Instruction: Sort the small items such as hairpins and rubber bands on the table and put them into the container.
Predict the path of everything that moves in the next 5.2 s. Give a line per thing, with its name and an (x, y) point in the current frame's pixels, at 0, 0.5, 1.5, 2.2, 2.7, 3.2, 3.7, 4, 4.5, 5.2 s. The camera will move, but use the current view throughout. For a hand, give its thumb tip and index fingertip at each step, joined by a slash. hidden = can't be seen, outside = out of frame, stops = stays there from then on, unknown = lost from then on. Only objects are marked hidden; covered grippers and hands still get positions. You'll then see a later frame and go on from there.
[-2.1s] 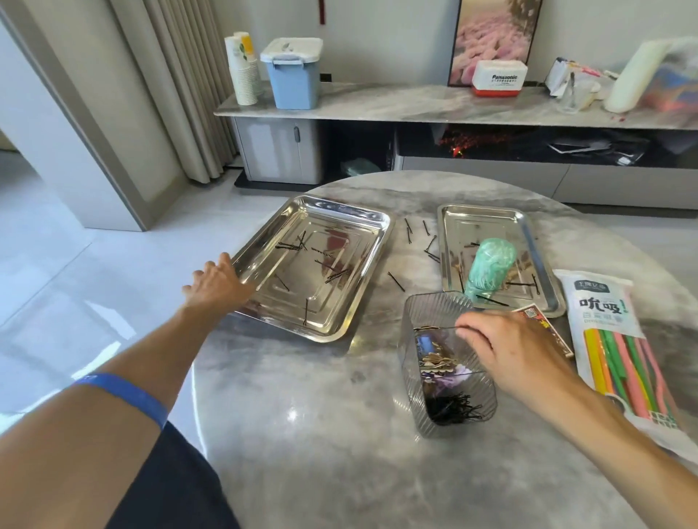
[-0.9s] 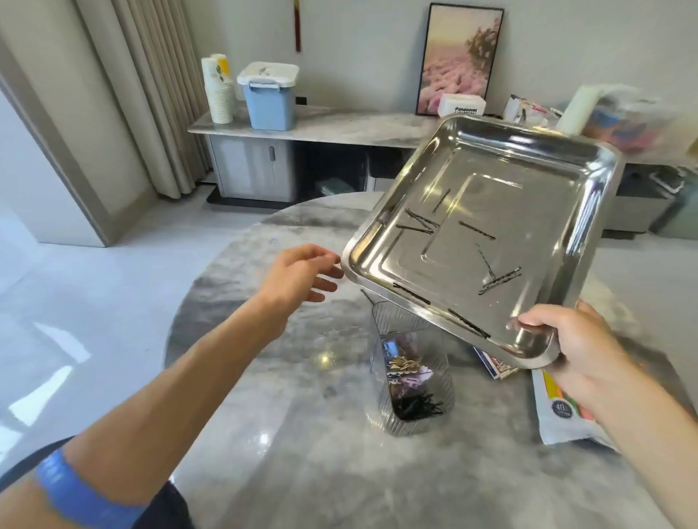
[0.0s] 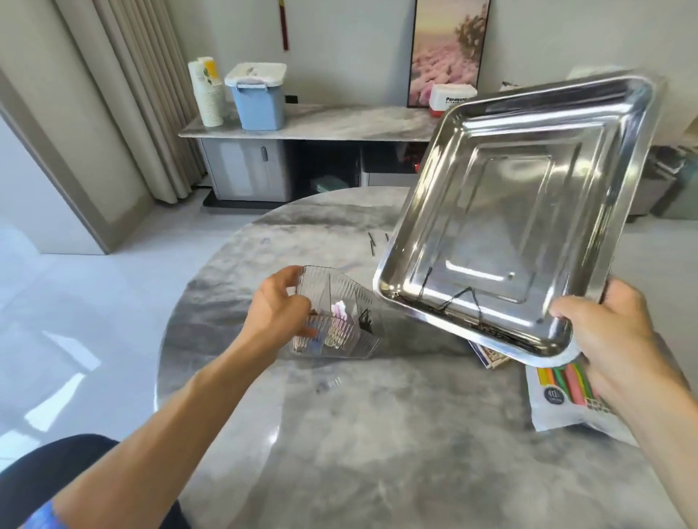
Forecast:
large steel tray: (518, 218) (422, 196) (392, 182) (355, 280) (271, 337) stops
small steel tray: (447, 264) (447, 264) (447, 264) (447, 264) (447, 264) (447, 264) (447, 264) (459, 260) (439, 231) (395, 241)
clear ribbed plastic container: (336, 316) (333, 322) (337, 322) (215, 239) (266, 278) (275, 302) (285, 298) (285, 298) (285, 298) (280, 304)
green twine roll: (441, 272) (441, 272) (441, 272) (441, 272) (441, 272) (441, 272) (448, 266) (450, 355) (434, 371) (434, 371)
left hand: (297, 308)/(308, 273) (302, 313)/(306, 275) (305, 314)/(305, 278) (168, 255)/(154, 211) (210, 280)/(211, 245) (234, 277)/(229, 251) (393, 299)/(394, 291) (403, 293)/(395, 293) (372, 275)/(375, 271) (241, 293)/(232, 267)
right hand: (551, 312)/(540, 281) (492, 247)/(477, 241) (479, 267)/(453, 227) (424, 337)/(418, 318) (337, 343)/(330, 325) (414, 280)/(417, 269) (435, 279)/(444, 242) (442, 382)/(422, 332) (468, 268)/(486, 254) (451, 267)/(451, 266)

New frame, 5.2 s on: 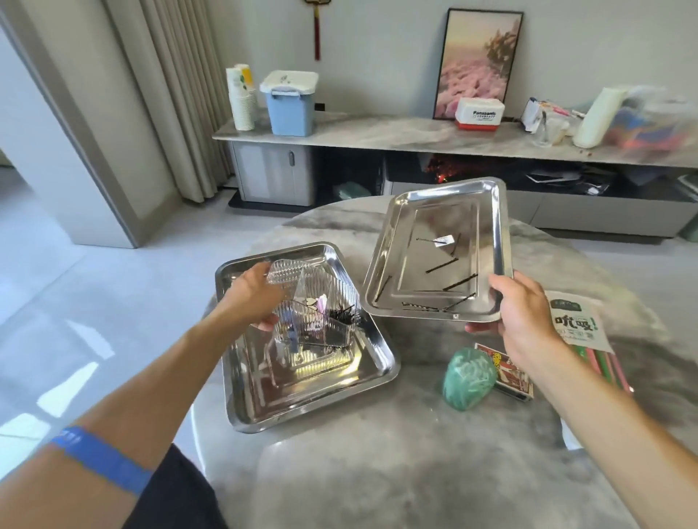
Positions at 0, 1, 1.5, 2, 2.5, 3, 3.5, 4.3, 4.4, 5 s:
small steel tray: (440, 251) (368, 183) (393, 179) (333, 315) (306, 340) (298, 329) stops
clear ribbed plastic container: (313, 305) (320, 295) (318, 294) (234, 224) (296, 289) (276, 304) stops
green twine roll: (469, 378) (469, 378) (469, 378) (469, 378) (469, 378) (469, 378) (461, 369) (530, 306) stops
bunch of black hairpins: (419, 265) (419, 265) (419, 265) (419, 265) (419, 265) (419, 265) (419, 265) (425, 271) (424, 272) (435, 320)
left hand: (277, 293)/(268, 267) (285, 287)/(281, 251) (278, 287)/(274, 254) (190, 251)/(178, 218) (251, 268)/(265, 250) (399, 307)/(407, 304) (386, 319)/(387, 318) (419, 264)/(401, 244) (420, 256)/(402, 240) (429, 297)/(429, 276)
right hand: (487, 278)/(487, 278) (420, 258)/(418, 241) (438, 254)/(437, 241) (379, 314)/(370, 308) (374, 369)/(368, 369) (458, 303)/(456, 304) (449, 386)/(438, 346) (442, 298)/(472, 287) (444, 293)/(474, 284) (422, 326)/(442, 292)

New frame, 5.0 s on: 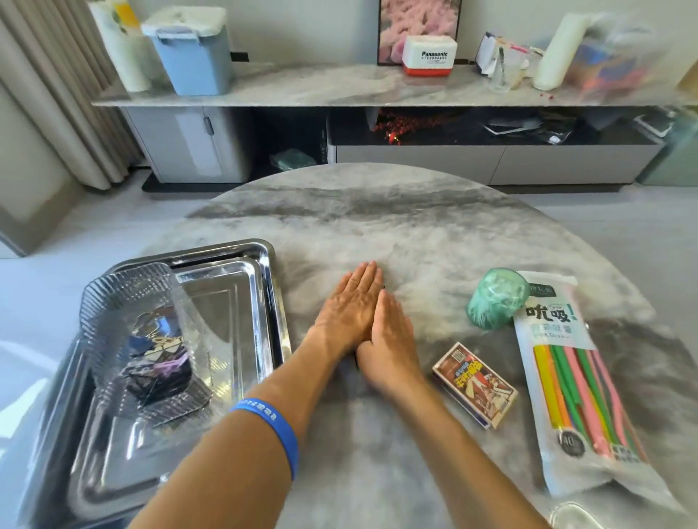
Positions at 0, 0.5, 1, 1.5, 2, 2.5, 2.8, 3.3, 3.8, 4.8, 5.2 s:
bunch of black hairpins: (379, 331) (397, 424) (383, 464) (390, 471) (371, 476) (373, 479) (383, 481) (385, 485) (368, 482) (373, 479) (368, 473)
left hand: (374, 297)/(374, 268) (391, 461)/(397, 402) (354, 526)/(363, 458) (362, 487)/(354, 419) (300, 512)/(311, 500) (343, 503)/(332, 470) (359, 492)/(355, 470) (374, 481)/(375, 470) (316, 498)/(343, 481) (341, 491)/(349, 500) (355, 486)/(350, 465)
right hand: (366, 340)/(389, 290) (420, 493)/(403, 403) (406, 418)/(393, 402) (402, 449)/(402, 426) (393, 480)/(396, 479) (383, 431)/(383, 432) (402, 454)/(398, 450) (395, 478)/(387, 456) (383, 480)/(375, 468) (394, 478)/(388, 481) (395, 473)/(393, 476)

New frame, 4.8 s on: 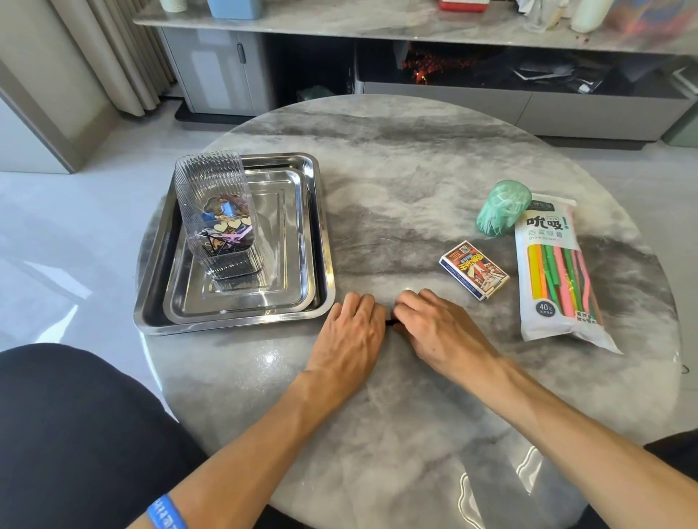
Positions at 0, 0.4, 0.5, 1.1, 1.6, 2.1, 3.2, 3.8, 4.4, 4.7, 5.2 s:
clear ribbed plastic container: (219, 218) (219, 218) (219, 218) (219, 218) (219, 218) (219, 218) (219, 218) (219, 218) (320, 201) (411, 238) (414, 238)
bunch of black hairpins: (390, 322) (387, 319) (390, 323) (389, 326) (397, 321) (374, 294) (375, 284) (400, 278) (434, 230) hidden hidden
left hand: (368, 325)/(373, 333) (378, 325)/(374, 312) (381, 326)/(377, 308) (342, 297)/(342, 290) (368, 320)/(381, 314) (370, 302)/(364, 309) (379, 301)/(393, 312) (322, 265)/(328, 280) (327, 279)/(337, 276) (394, 330)/(408, 313) (371, 289)/(376, 289)
right hand: (406, 326)/(402, 326) (407, 321)/(405, 324) (407, 318)/(407, 323) (415, 318)/(411, 321) (401, 322)/(403, 320) (413, 321)/(413, 322) (379, 292)/(366, 304) (398, 277)/(388, 284) (434, 233)/(422, 243) (420, 278)/(426, 281) (402, 292)/(419, 290)

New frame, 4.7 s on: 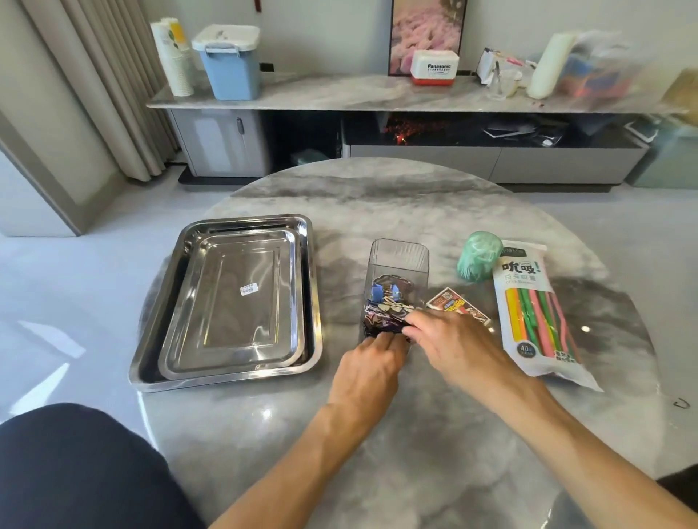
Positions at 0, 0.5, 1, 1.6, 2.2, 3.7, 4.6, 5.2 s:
large steel tray: (232, 301) (232, 301) (247, 300) (352, 276) (363, 277) (381, 265) stops
small steel tray: (237, 302) (237, 302) (253, 300) (357, 279) (364, 279) (384, 267) stops
clear ribbed plastic container: (394, 288) (395, 289) (397, 266) (397, 237) (401, 219) stops
pack of colorful straws: (537, 313) (537, 313) (537, 313) (537, 313) (537, 313) (334, 275) (359, 255) (359, 255)
playing card box: (458, 309) (458, 309) (458, 309) (458, 309) (458, 309) (456, 310) (406, 292) (406, 292)
single black hairpin: hidden hidden hidden hidden hidden (551, 347) (523, 344) (506, 342)
left hand: (384, 377)/(396, 360) (359, 338)/(363, 338) (323, 358)/(325, 343) (339, 310)/(334, 303) (310, 311)/(318, 294) (318, 289)/(322, 276) (354, 302)/(341, 276) (363, 299)/(346, 272)
right hand: (403, 325)/(410, 328) (389, 340)/(404, 337) (407, 316)/(408, 309) (414, 276)/(412, 275) (454, 263)/(461, 245) (453, 331)/(457, 306) (469, 292)/(462, 294) (517, 355)/(527, 350)

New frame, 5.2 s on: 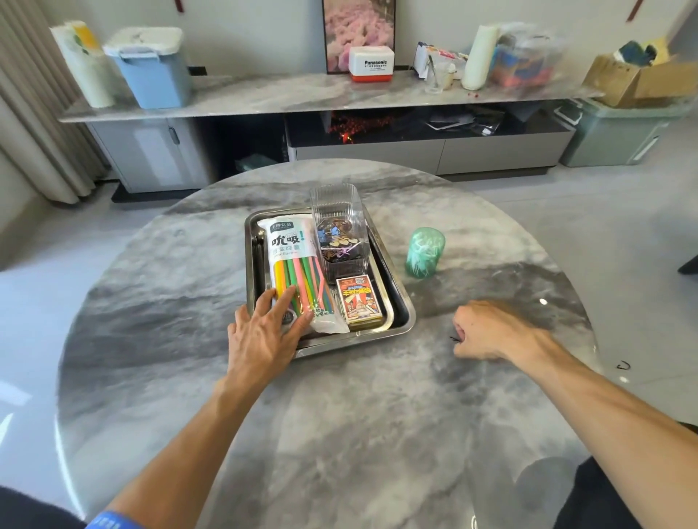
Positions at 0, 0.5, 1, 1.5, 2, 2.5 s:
large steel tray: (325, 279) (325, 279) (325, 279) (325, 279) (326, 235) (330, 213)
small steel tray: (329, 281) (329, 281) (329, 281) (329, 281) (330, 237) (332, 216)
clear ribbed plastic container: (340, 231) (340, 231) (340, 231) (340, 231) (340, 184) (337, 165)
green twine roll: (424, 252) (424, 252) (419, 230) (358, 270) (359, 238) (357, 218)
pack of colorful straws: (300, 273) (300, 273) (300, 273) (300, 273) (305, 230) (306, 210)
playing card box: (358, 300) (358, 300) (358, 300) (358, 300) (361, 267) (358, 246)
left hand: (309, 313)/(291, 285) (306, 314)/(291, 284) (306, 300)/(294, 273) (306, 296)/(293, 269) (312, 261)/(301, 241) (308, 238)/(301, 223)
right hand: (468, 349)/(476, 343) (362, 226)/(363, 229) (402, 235)/(432, 207) (345, 295)/(357, 241) (372, 289)/(380, 252) (372, 272)/(364, 267)

